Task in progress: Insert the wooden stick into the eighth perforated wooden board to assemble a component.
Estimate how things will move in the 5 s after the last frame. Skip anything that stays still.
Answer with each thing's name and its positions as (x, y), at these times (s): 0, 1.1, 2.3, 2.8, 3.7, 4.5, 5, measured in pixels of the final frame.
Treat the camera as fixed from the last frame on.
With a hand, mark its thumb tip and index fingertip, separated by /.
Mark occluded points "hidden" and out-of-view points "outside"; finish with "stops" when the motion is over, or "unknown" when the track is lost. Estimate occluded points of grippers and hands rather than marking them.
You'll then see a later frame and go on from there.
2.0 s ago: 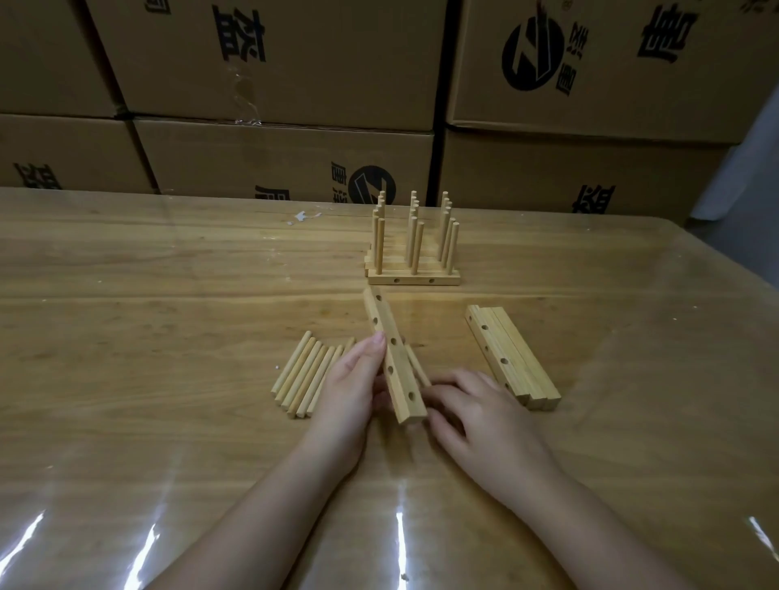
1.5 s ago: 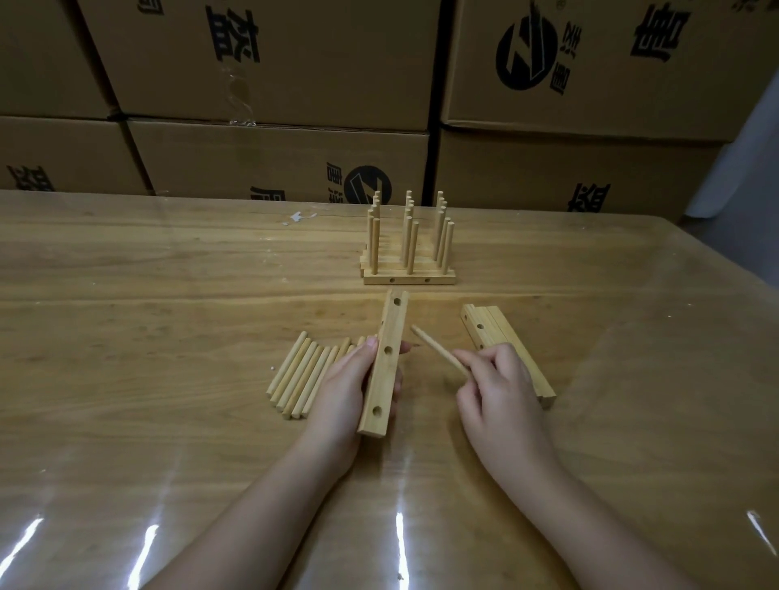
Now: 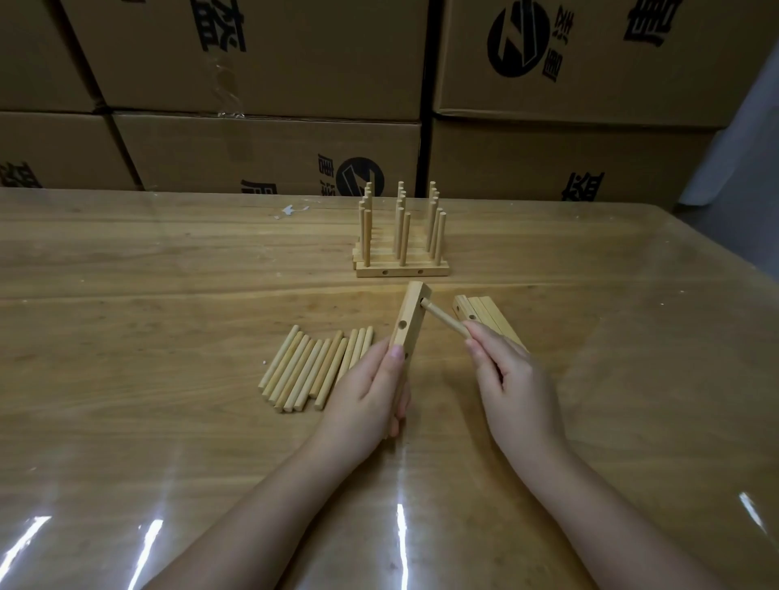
perforated wooden board: (403, 341) (409, 350) (394, 344) (390, 344) (395, 348) (342, 335) (328, 333)
wooden dowel stick: (454, 322) (469, 329) (459, 320) (454, 316) (459, 322) (331, 250) (309, 249)
left hand: (403, 347)/(418, 373) (415, 363)/(428, 334) (394, 346)/(407, 371) (389, 344)/(398, 379) (396, 347)/(408, 377) (324, 318)/(365, 315) (311, 317)/(350, 311)
right hand: (469, 345)/(460, 318) (488, 344)/(473, 322) (504, 325)/(507, 304) (491, 332)/(487, 320) (494, 326)/(482, 339) (369, 441)/(356, 381) (364, 431)/(351, 367)

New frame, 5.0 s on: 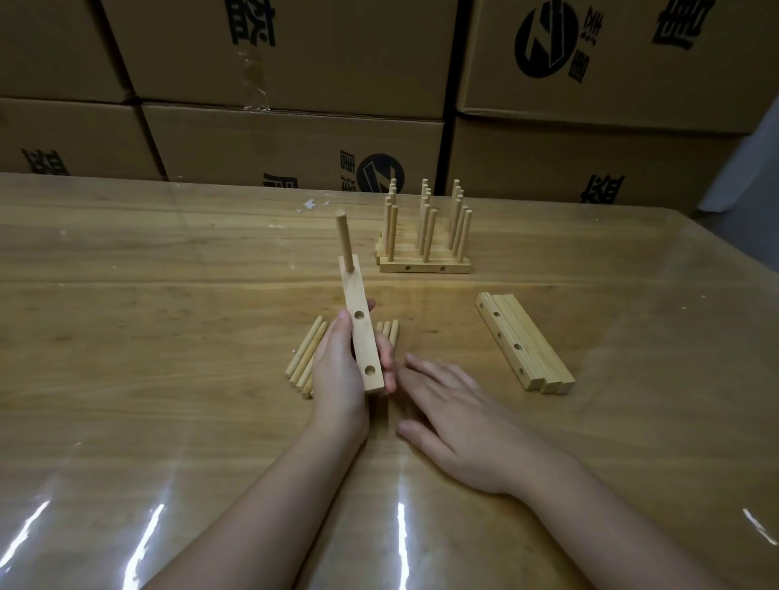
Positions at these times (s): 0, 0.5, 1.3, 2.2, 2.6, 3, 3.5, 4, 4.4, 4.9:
perforated wooden board: (360, 324) (373, 325) (385, 327) (398, 334) (406, 340) (410, 345) (400, 345) stops
wooden dowel stick: (344, 241) (361, 243) (378, 243) (412, 253) (433, 261) (443, 271) (429, 270) stops
wooden dowel stick: (393, 336) (461, 358) (473, 344) (444, 331) (445, 336) (444, 336) (426, 322) (426, 323) (425, 311) (428, 315)
left hand: (344, 307)/(381, 303) (357, 308)/(396, 306) (370, 310)/(407, 308) (386, 315)/(418, 330) (395, 321)/(420, 344) (400, 326)/(421, 350) (390, 324)/(415, 348) (388, 325)/(414, 350) (388, 321)/(415, 337) (389, 324)/(416, 339)
right hand: (395, 420)/(381, 358) (439, 375)/(459, 363) (468, 347)/(466, 342) (474, 347)/(454, 322) (483, 340)/(456, 327) (494, 337)/(457, 323) (453, 329)/(426, 318) (438, 307)/(414, 303) (424, 300)/(423, 295) (426, 304)/(437, 311)

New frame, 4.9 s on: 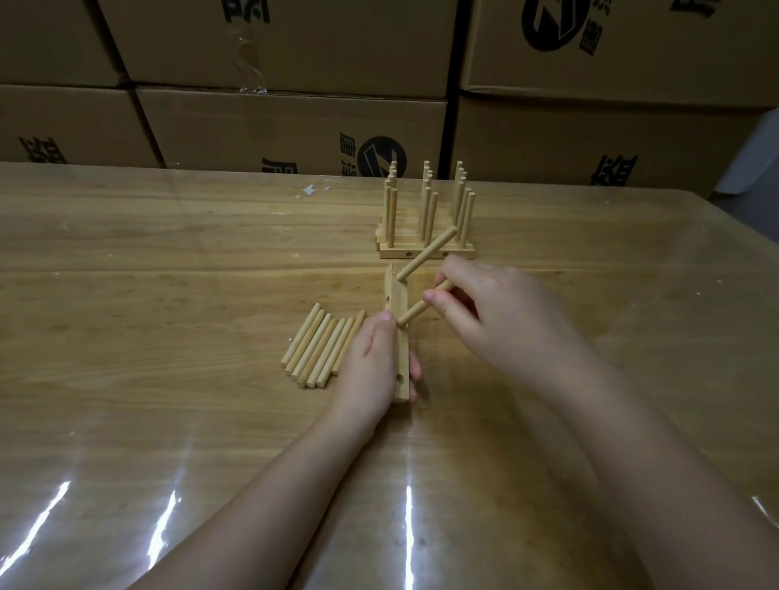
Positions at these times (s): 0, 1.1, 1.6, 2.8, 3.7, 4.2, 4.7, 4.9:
perforated wooden board: (399, 332) (371, 316) stops
wooden dowel stick: (427, 253) (357, 223) (345, 225) (328, 242) (315, 251) (322, 262) stops
wooden dowel stick: (426, 302) (364, 276) (353, 272) (366, 266) (374, 263) (385, 275) stops
wooden dowel stick: hidden (401, 327) (421, 348) (450, 303) (461, 285) (455, 283) (444, 286) (444, 286)
left hand: (386, 312)/(415, 327) (357, 296)/(395, 294) (352, 294)/(395, 295) (353, 299)/(388, 305) (386, 300)/(390, 303) (395, 312)/(392, 299) stops
right hand: (423, 291)/(435, 298) (415, 334)/(409, 329) (419, 348)/(408, 341) (468, 291)/(471, 273) (454, 287)/(477, 239) (445, 289)/(462, 231) (433, 297)/(436, 234) (435, 298)/(436, 235)

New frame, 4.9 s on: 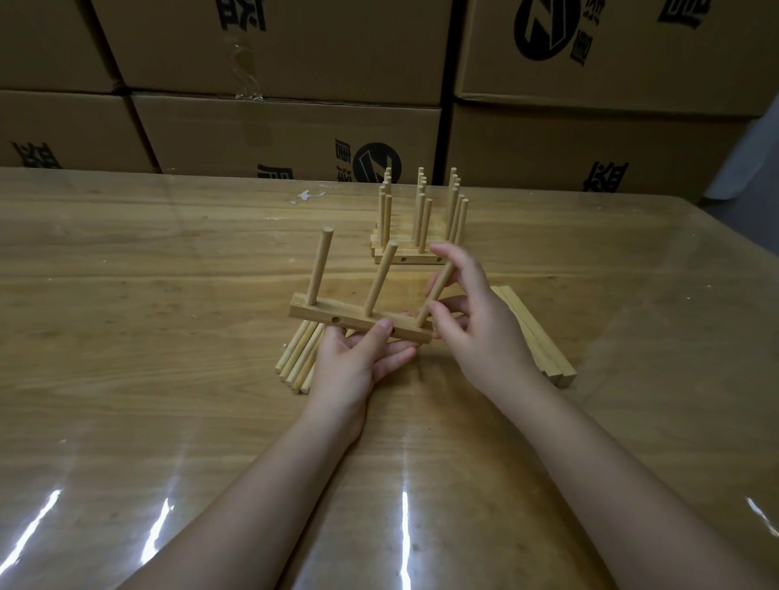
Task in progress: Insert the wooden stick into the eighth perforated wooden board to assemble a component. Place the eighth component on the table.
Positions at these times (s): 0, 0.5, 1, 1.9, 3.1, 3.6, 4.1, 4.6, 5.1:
perforated wooden board: (362, 319) (364, 319) (366, 319) (366, 314) (382, 320) (381, 317) (406, 313) (432, 267) (425, 267)
wooden dowel stick: (319, 266) (325, 261) (328, 258) (307, 262) (319, 273) (321, 273) (349, 277) (393, 231) (388, 236)
wooden dowel stick: (380, 279) (384, 279) (386, 279) (369, 266) (382, 273) (382, 270) (410, 271) (437, 232) (430, 237)
wooden dowel stick: (437, 292) (439, 292) (441, 294) (430, 268) (437, 265) (438, 264) (465, 265) (480, 231) (468, 237)
left hand: (389, 317)/(387, 308) (391, 319)/(382, 314) (393, 319)/(381, 317) (378, 304)/(381, 308) (315, 296)/(341, 305) (304, 295)/(331, 291) (332, 296)/(346, 285) (375, 322)/(388, 322) (368, 323)/(382, 330)
right hand: (428, 304)/(429, 242) (430, 303)/(431, 241) (424, 301)/(434, 246) (425, 317)/(427, 298) (445, 306)/(442, 294) (441, 311)/(438, 290) (457, 308)/(457, 291) (475, 265)/(474, 254) (463, 268)/(465, 256)

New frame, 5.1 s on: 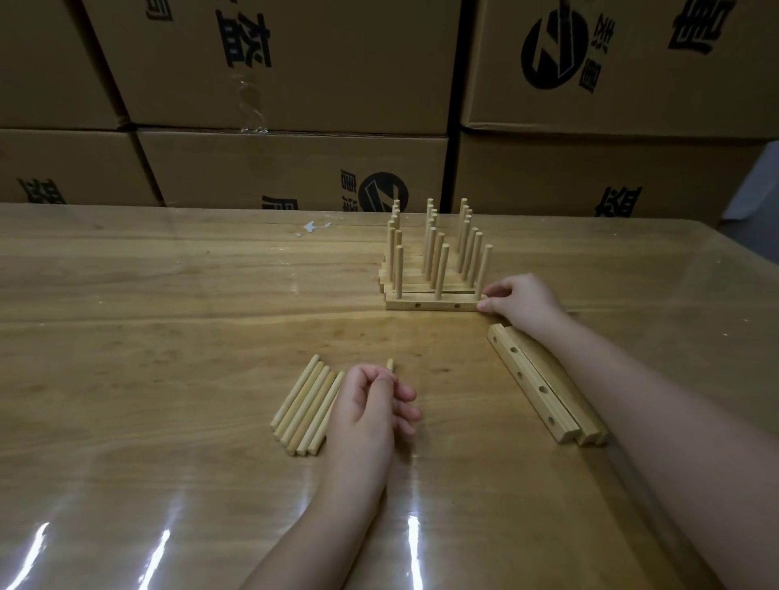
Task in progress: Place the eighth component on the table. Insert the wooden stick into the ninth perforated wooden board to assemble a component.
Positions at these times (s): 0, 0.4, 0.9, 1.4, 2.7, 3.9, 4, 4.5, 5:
perforated wooden board: hidden hidden hidden hidden (564, 347) (373, 379) (379, 380) (386, 383) (423, 398)
wooden dowel stick: (389, 369) (389, 369) (389, 369) (389, 369) hidden hidden hidden (437, 392) (487, 407)
left hand: (380, 375)/(396, 384) (380, 376)/(396, 384) (380, 377)/(396, 384) (380, 377)/(396, 384) (408, 380)/(420, 391) (353, 358)/(391, 371) (358, 359)/(400, 370) (370, 360)/(407, 364) (417, 372)/(433, 382)
right hand: (479, 304)/(480, 291) (469, 300)/(488, 287) (450, 297)/(482, 297) (452, 291)/(474, 287) (571, 346)/(559, 346) (410, 455)/(395, 399) (415, 452)/(402, 395) (415, 454)/(400, 411) (488, 410)/(474, 376)

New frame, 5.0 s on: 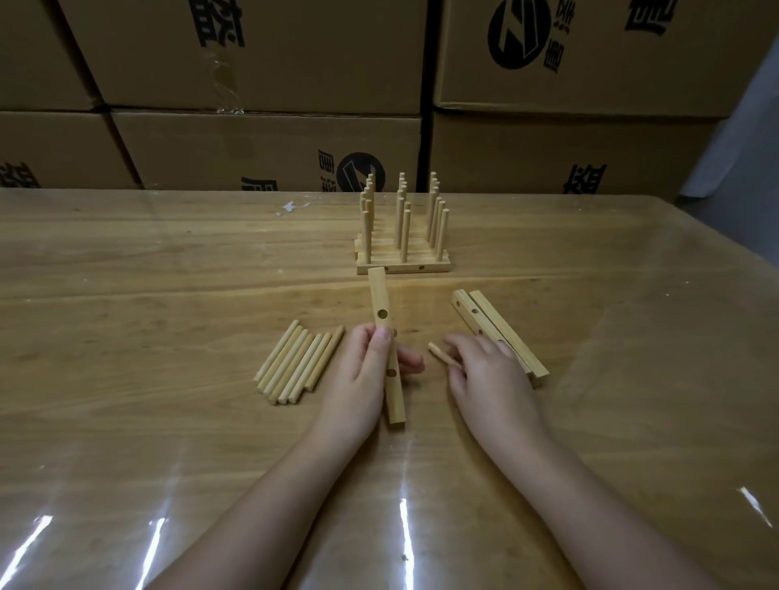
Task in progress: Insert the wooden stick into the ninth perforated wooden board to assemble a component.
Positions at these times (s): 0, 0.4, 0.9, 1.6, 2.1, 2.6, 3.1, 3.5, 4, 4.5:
perforated wooden board: (387, 346) (355, 315) (395, 326) (414, 339) (415, 343) (419, 348) (421, 349) (399, 328) stops
wooden dowel stick: (452, 361) (448, 340) (458, 327) (461, 327) (473, 329) (476, 336) (474, 337) (464, 310) stops
left hand: (384, 326)/(400, 336) (357, 312)/(379, 325) (387, 329)/(400, 306) (412, 342)/(425, 319) (426, 362)/(434, 320) (428, 367)/(431, 318) (430, 369)/(433, 320) (410, 350)/(406, 305) (413, 351)/(417, 305) (417, 355)/(409, 298)
right hand: (451, 361)/(439, 333) (452, 339)/(437, 324) (458, 332)/(449, 320) (457, 332)/(453, 317) (466, 328)/(461, 315) (464, 330)/(457, 318) (467, 328)/(466, 317) (494, 316)/(497, 293) (491, 316)/(484, 323) (495, 314)/(484, 326)

